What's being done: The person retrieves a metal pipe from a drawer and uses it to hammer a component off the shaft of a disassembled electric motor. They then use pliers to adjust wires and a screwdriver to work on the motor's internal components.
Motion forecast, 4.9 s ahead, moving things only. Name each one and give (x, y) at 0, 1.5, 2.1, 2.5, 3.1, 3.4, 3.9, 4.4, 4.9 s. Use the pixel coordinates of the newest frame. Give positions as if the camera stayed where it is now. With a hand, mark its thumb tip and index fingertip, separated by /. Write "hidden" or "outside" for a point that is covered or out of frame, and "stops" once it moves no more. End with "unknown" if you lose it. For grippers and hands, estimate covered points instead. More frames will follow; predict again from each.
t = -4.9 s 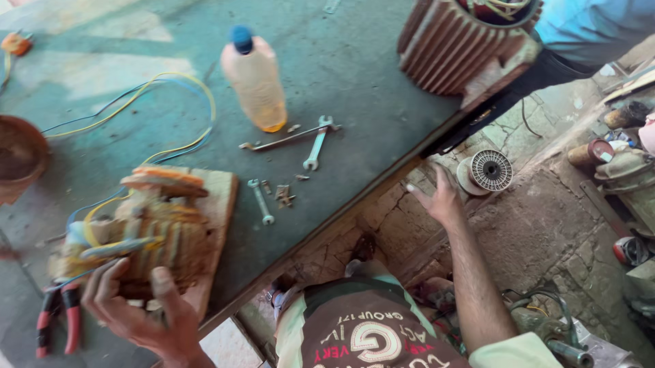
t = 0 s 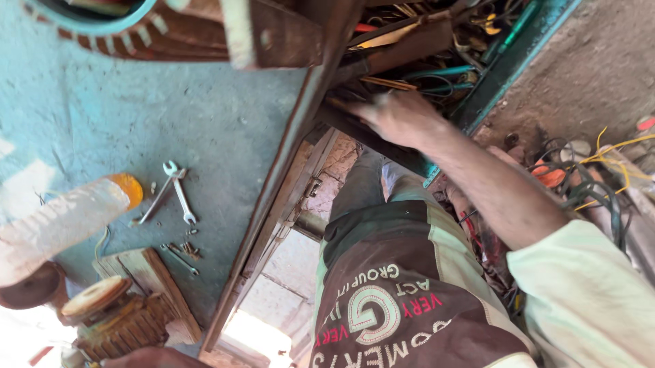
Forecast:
metal pipe: hidden (509, 52) (352, 224) (260, 326) outside (207, 326) (249, 300) (236, 298) (244, 307)
rusty electric motor: (115, 319) (115, 319) (161, 363) (146, 316) (146, 316) (146, 316) (156, 311) (139, 332) (142, 331)
right hand: (370, 108)/(362, 106) (480, 98)/(495, 45) (390, 135)/(349, 113) (253, 359)/(242, 321) outside (221, 341)/(225, 322) (258, 322)/(252, 296) (239, 315)/(237, 294) (243, 324)/(238, 302)

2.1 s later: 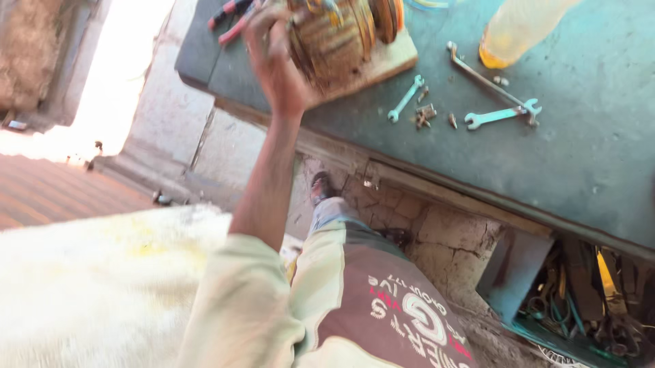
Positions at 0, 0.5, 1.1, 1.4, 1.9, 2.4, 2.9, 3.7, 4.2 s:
metal pipe: (554, 336) (449, 225) (372, 125) (432, 145) (367, 150) (412, 159) (397, 164) (363, 152) (378, 155)
rusty electric motor: (338, 33) (377, 13) (377, 13) (377, 13) (377, 27) (366, 1) (365, 5) (359, 4) (353, 0)
left hand: (284, 35)/(282, 23) (283, 85)/(291, 72) (306, 132)/(329, 127) (304, 59)/(313, 7) (316, 65)/(337, 15) (309, 55)/(326, 1) (304, 52)/outside (301, 50)/outside (300, 49)/outside
right hand: outside/(648, 342) (482, 251)/(504, 232) (334, 112)/(360, 111) (393, 147)/(403, 150) (344, 160)/(365, 151) (377, 150)/(397, 149) (360, 149)/(382, 145) (341, 144)/(361, 142) (349, 149)/(365, 148)

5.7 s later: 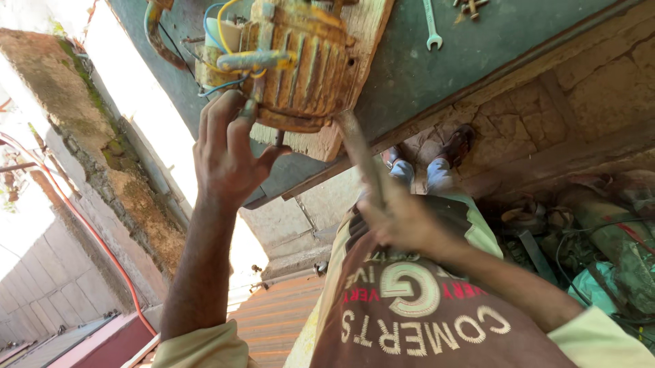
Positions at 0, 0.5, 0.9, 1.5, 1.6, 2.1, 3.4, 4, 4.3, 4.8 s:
metal pipe: (368, 174) (368, 173) (364, 187) (421, 154) (431, 153) (449, 136) (165, 68) (178, 187) (181, 164) (185, 175)
rusty electric motor: (289, 65) (290, 65) (289, 67) (289, 65) (289, 71) (271, 53) (268, 54) (278, 57) stops
left hand: (294, 147)/(251, 109) (296, 146)/(253, 108) (294, 146)/(252, 107) (292, 149)/(251, 110) (292, 148)/(249, 111) (279, 149)/(235, 102) (281, 172)/(264, 92) (284, 176)/(274, 105) stops
right hand: (392, 175)/(397, 174) (376, 194)/(373, 175) (371, 204)/(373, 180) (397, 182)/(402, 161) (388, 187)/(392, 157) (426, 170)/(430, 147) (188, 261)/(161, 194) (146, 273)/(163, 266) (122, 267)/(157, 273) (123, 276)/(151, 284)

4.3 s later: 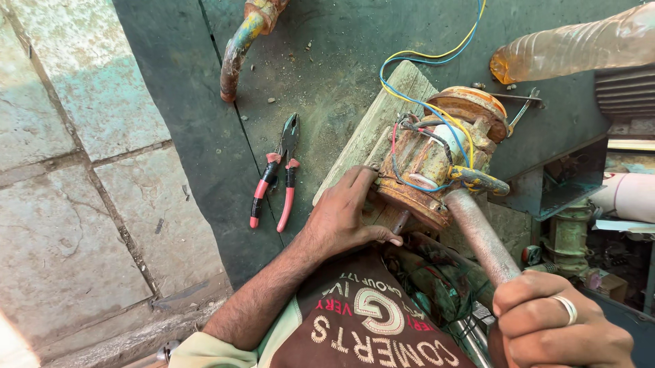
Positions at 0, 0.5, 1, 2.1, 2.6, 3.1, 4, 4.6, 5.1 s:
metal pipe: (491, 256) (473, 262) (527, 268) (508, 263) (525, 251) (509, 260) (496, 259) (499, 261) (522, 252)
right hand: (517, 362)/(534, 352) outside/(521, 366) (519, 304)/(518, 307) (517, 344)/(518, 337) (524, 346)/(527, 341) (527, 350)/(533, 346) (512, 352)/(528, 351) (517, 349)/(532, 354) (548, 350)/(558, 360)

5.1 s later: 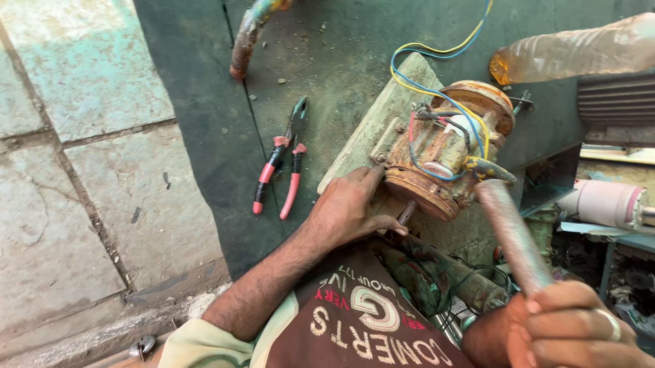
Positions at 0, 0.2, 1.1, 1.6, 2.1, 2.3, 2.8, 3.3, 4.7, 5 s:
metal pipe: (520, 250) (532, 255) (484, 251) (486, 299) (488, 317) (471, 318) (428, 230) (445, 242) (431, 232) (408, 231)
rusty electric motor: (449, 150) (452, 152) (445, 157) (455, 153) (455, 153) (455, 153) (455, 153) (455, 153) (438, 134) (436, 135)
left hand: (400, 231)/(384, 172) (401, 234)/(385, 168) (399, 236)/(383, 170) (432, 292)/(432, 235) (435, 330)/(417, 292) (427, 326)/(408, 292) outside (545, 340)/(584, 328) (386, 210)/(392, 152) (386, 210)/(391, 152)
right hand: (547, 342)/(550, 351) (543, 346)/(544, 354) (508, 334)/(520, 350) outside outside/(560, 303) (482, 348)/(529, 312) (413, 253)/(425, 243) (427, 256)/(423, 246) (410, 236)/(411, 231) (396, 242)/(398, 236)

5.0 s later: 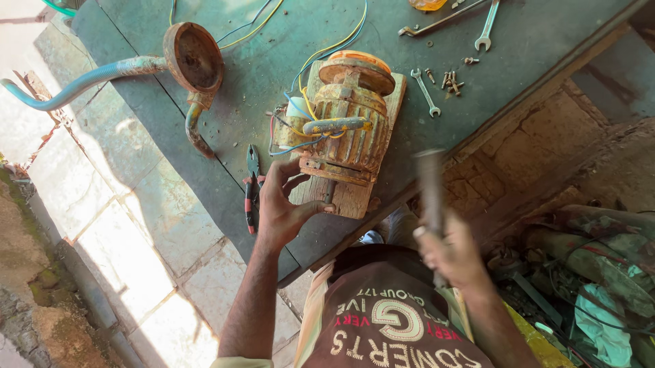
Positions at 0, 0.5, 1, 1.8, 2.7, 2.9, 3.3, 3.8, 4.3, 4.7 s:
metal pipe: (435, 215) (480, 201) (499, 213) (483, 206) (399, 216) (461, 213) (425, 215) (411, 222) (400, 223) (405, 223)
right hand: (420, 233)/(424, 225) (445, 214)/(448, 214) (455, 224)/(459, 227) (434, 230)/(437, 227) (405, 246)/(410, 245) (438, 235)/(445, 232) (413, 239)/(419, 235) (406, 246)/(412, 239) (405, 248)/(408, 238) (414, 244)/(419, 232)

